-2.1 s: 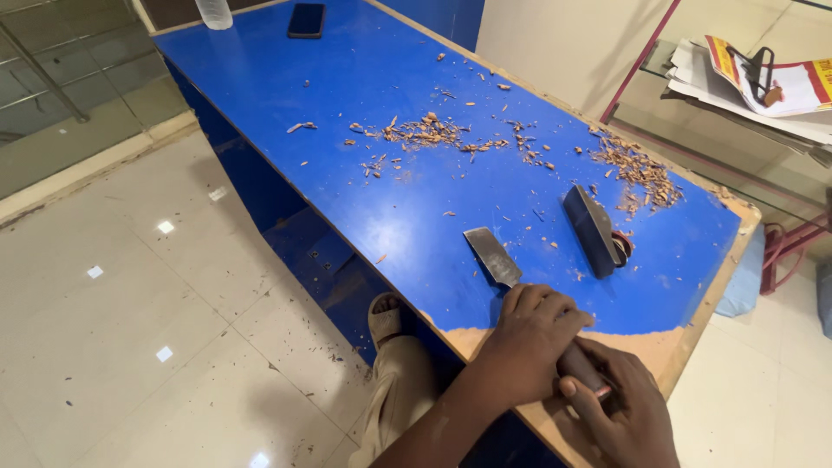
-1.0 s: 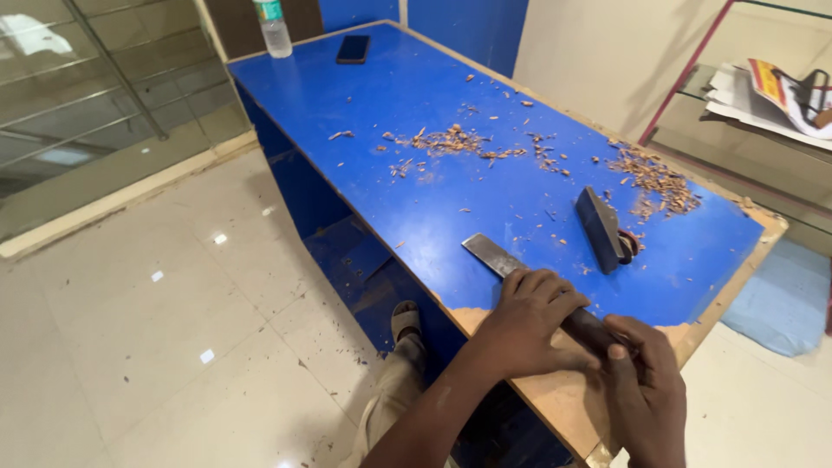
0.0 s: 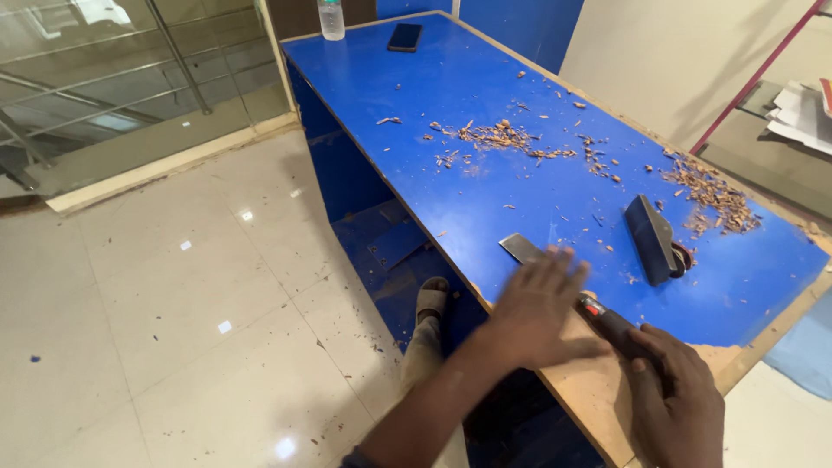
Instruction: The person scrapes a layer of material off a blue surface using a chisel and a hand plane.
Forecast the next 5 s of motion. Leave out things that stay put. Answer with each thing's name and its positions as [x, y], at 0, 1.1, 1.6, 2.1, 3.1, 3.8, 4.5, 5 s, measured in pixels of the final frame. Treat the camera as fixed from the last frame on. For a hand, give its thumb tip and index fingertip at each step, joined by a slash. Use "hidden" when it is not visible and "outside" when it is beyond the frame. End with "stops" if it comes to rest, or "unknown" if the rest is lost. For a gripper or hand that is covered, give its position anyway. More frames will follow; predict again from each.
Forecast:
wide chisel with dark handle: [582, 302] [540, 263] [524, 218] [526, 217] [522, 211] [523, 209] [523, 200] [526, 173]
small black hand plane: [655, 241] [655, 241] [655, 241] [655, 241] [655, 241] [655, 241] [638, 234] [647, 244]
left hand: [604, 350]/[579, 264] [506, 198]/[472, 170] [503, 209]/[468, 168] [499, 224]/[478, 192] [494, 222]/[468, 196] [497, 221]/[468, 193] [505, 227]/[460, 214] [518, 209]/[478, 192]
right hand: [636, 359]/[638, 332] [555, 292]/[566, 268] [550, 242]/[538, 213] [544, 239]/[544, 211] [561, 240]/[563, 211] [569, 235]/[565, 205] [605, 231]/[631, 199] [627, 245]/[641, 212]

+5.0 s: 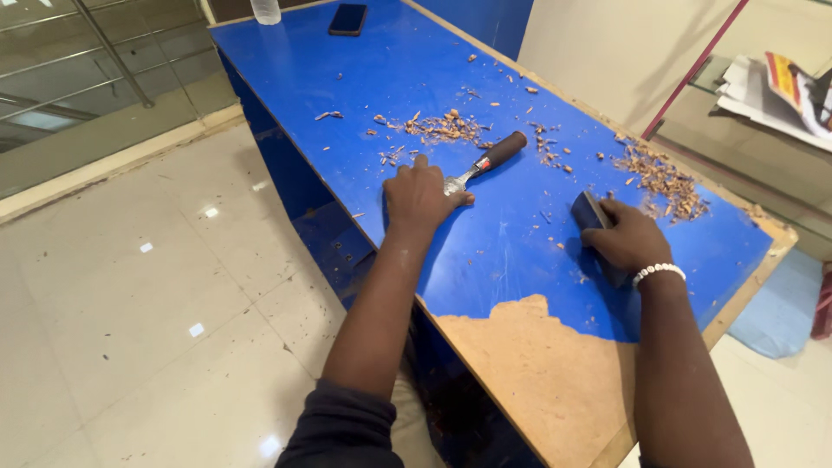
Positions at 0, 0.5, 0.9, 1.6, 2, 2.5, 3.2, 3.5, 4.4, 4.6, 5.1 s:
wide chisel with dark handle: [477, 168] [579, 166] stops
small black hand plane: [603, 238] [603, 231] [600, 232] [539, 240] [467, 280] [457, 318] [370, 237] [484, 343] [468, 332] [387, 244] [407, 259]
left hand: [473, 204]/[431, 187] [537, 186]/[526, 181] [540, 228]/[521, 178] [435, 198]/[399, 168] [416, 184]/[384, 167] [423, 263]/[362, 247] [387, 233]/[351, 225] [476, 332]/[447, 279] [466, 333]/[452, 289] [383, 236]/[355, 225] [397, 247]/[369, 230]
right hand: [584, 238]/[598, 202] [590, 231]/[597, 215] [589, 231]/[597, 221] [526, 239]/[533, 215] [461, 290]/[467, 267] [459, 335]/[458, 317] [380, 253]/[392, 246] [499, 359]/[504, 347] [470, 333]/[459, 312] [393, 266]/[389, 247] [412, 284]/[419, 268]

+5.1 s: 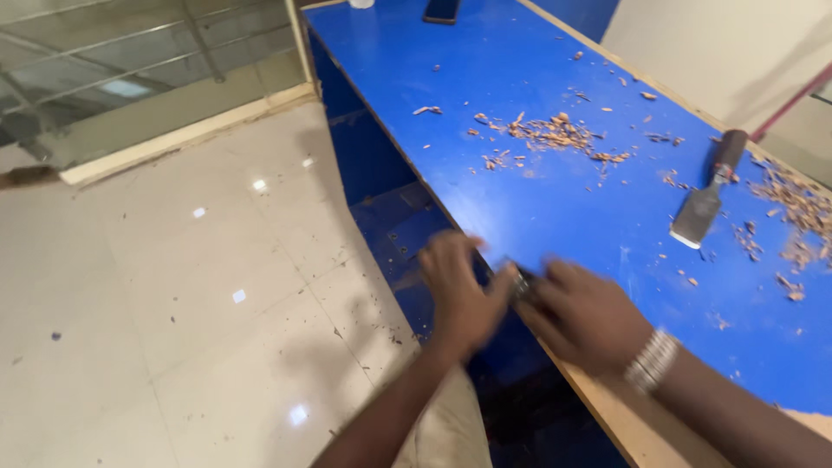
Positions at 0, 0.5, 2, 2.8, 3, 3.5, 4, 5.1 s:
small black hand plane: [539, 296] [514, 252] [626, 352] [617, 342] [618, 344] [619, 342] [622, 347] [615, 371]
left hand: [506, 271]/[475, 248] [516, 284]/[508, 243] [628, 409]/[608, 333] [618, 406]/[603, 327] [620, 408]/[604, 330] [616, 392]/[607, 325] [604, 392]/[610, 331] [573, 377]/[580, 358]
right hand: [529, 318]/[535, 300] [498, 256]/[506, 246] [614, 361]/[630, 356] [606, 353]/[619, 345] [607, 355]/[620, 347] [607, 348]/[622, 342] [607, 357]/[628, 355] [614, 395]/[623, 391]

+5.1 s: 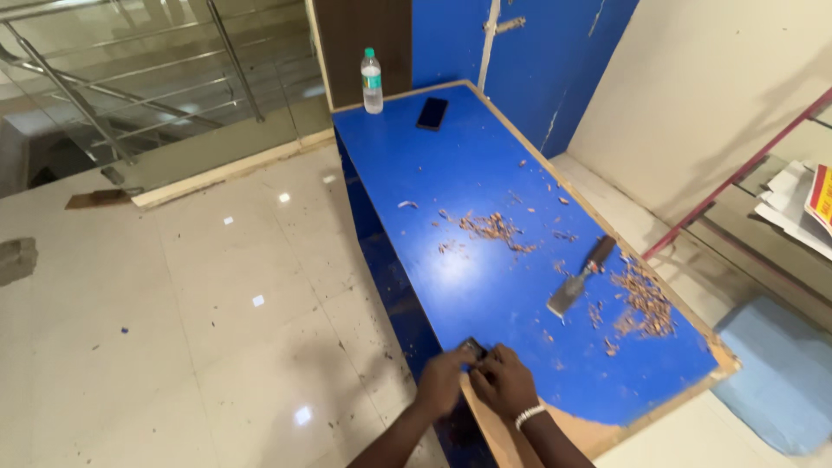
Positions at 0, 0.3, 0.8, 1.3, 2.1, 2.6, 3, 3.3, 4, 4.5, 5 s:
small black hand plane: [484, 363] [481, 392] [489, 398] [435, 302] [463, 363] [403, 239] [402, 217] [376, 163] [443, 291] [495, 414] [475, 341]
left hand: [462, 364]/[471, 355] [469, 389]/[434, 376] [481, 382]/[439, 364] [434, 292]/[416, 299] [459, 349]/[439, 349] [401, 231]/[393, 239] [393, 202]/[388, 209] [376, 159]/[366, 170] [442, 281]/[393, 286] [507, 445]/[505, 407] [480, 357]/[484, 329]
right hand: [474, 374]/[482, 373] [473, 404]/[485, 404] [477, 404]/[482, 398] [426, 308]/[433, 306] [451, 372]/[453, 354] [390, 246]/[394, 240] [393, 224]/[400, 223] [367, 164]/[374, 165] [436, 298]/[445, 298] [493, 441]/[494, 419] [476, 360]/[478, 344]

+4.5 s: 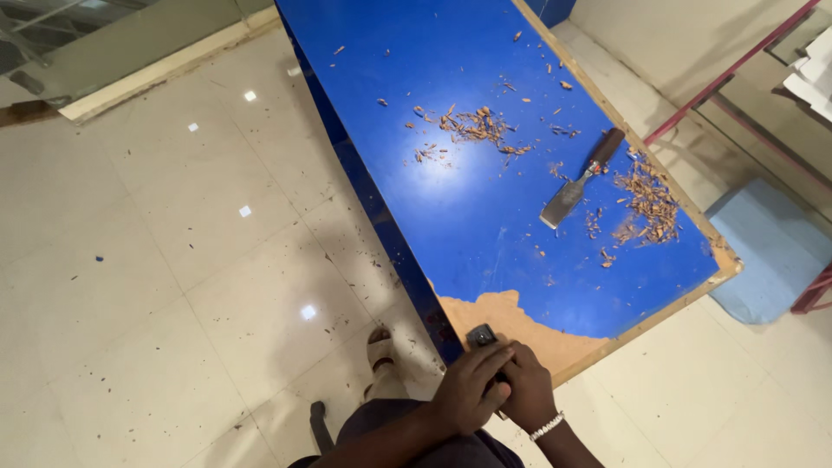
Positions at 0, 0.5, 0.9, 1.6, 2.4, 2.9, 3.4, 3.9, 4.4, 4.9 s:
small black hand plane: [493, 356] [467, 275] [459, 254] [443, 256] [460, 238] [492, 286] [519, 341] [611, 285] [477, 351] [601, 284]
left hand: [509, 393]/[504, 351] [475, 296]/[477, 262] [462, 281]/[466, 235] [453, 288]/[449, 242] [461, 260]/[468, 228] [482, 299]/[510, 280] [504, 383]/[556, 351] [618, 318]/[647, 288] [439, 399]/[492, 372] [598, 317]/[635, 287]
right hand: [491, 379]/[492, 357] [468, 294]/[471, 276] [466, 264]/[463, 250] [446, 272]/[445, 256] [456, 255]/[459, 241] [483, 293]/[496, 282] [513, 344]/[536, 342] [582, 281]/[605, 277] [488, 337]/[520, 333] [588, 285]/[603, 285]

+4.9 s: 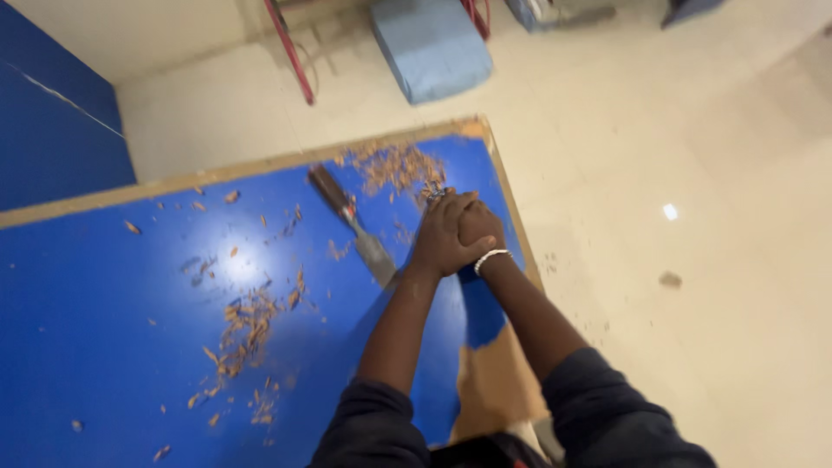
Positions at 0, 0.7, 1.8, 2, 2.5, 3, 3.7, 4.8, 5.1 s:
small black hand plane: [454, 217] [481, 297] [470, 196] [472, 215] [475, 364] [471, 347] [461, 278] [480, 288] [489, 390]
left hand: [490, 244]/[472, 196] [511, 344]/[471, 265] [502, 213]/[474, 159] [504, 233]/[475, 175] [489, 348]/[477, 303] [498, 285]/[477, 242] [490, 210]/[471, 171] [504, 240]/[486, 201] [509, 334]/[498, 292]
right hand: [448, 223]/[452, 207] [467, 287]/[471, 263] [459, 191]/[469, 159] [459, 207]/[473, 172] [453, 384]/[501, 335] [458, 346]/[487, 300] [452, 270]/[471, 224] [467, 296]/[485, 253] [476, 396]/[498, 349]

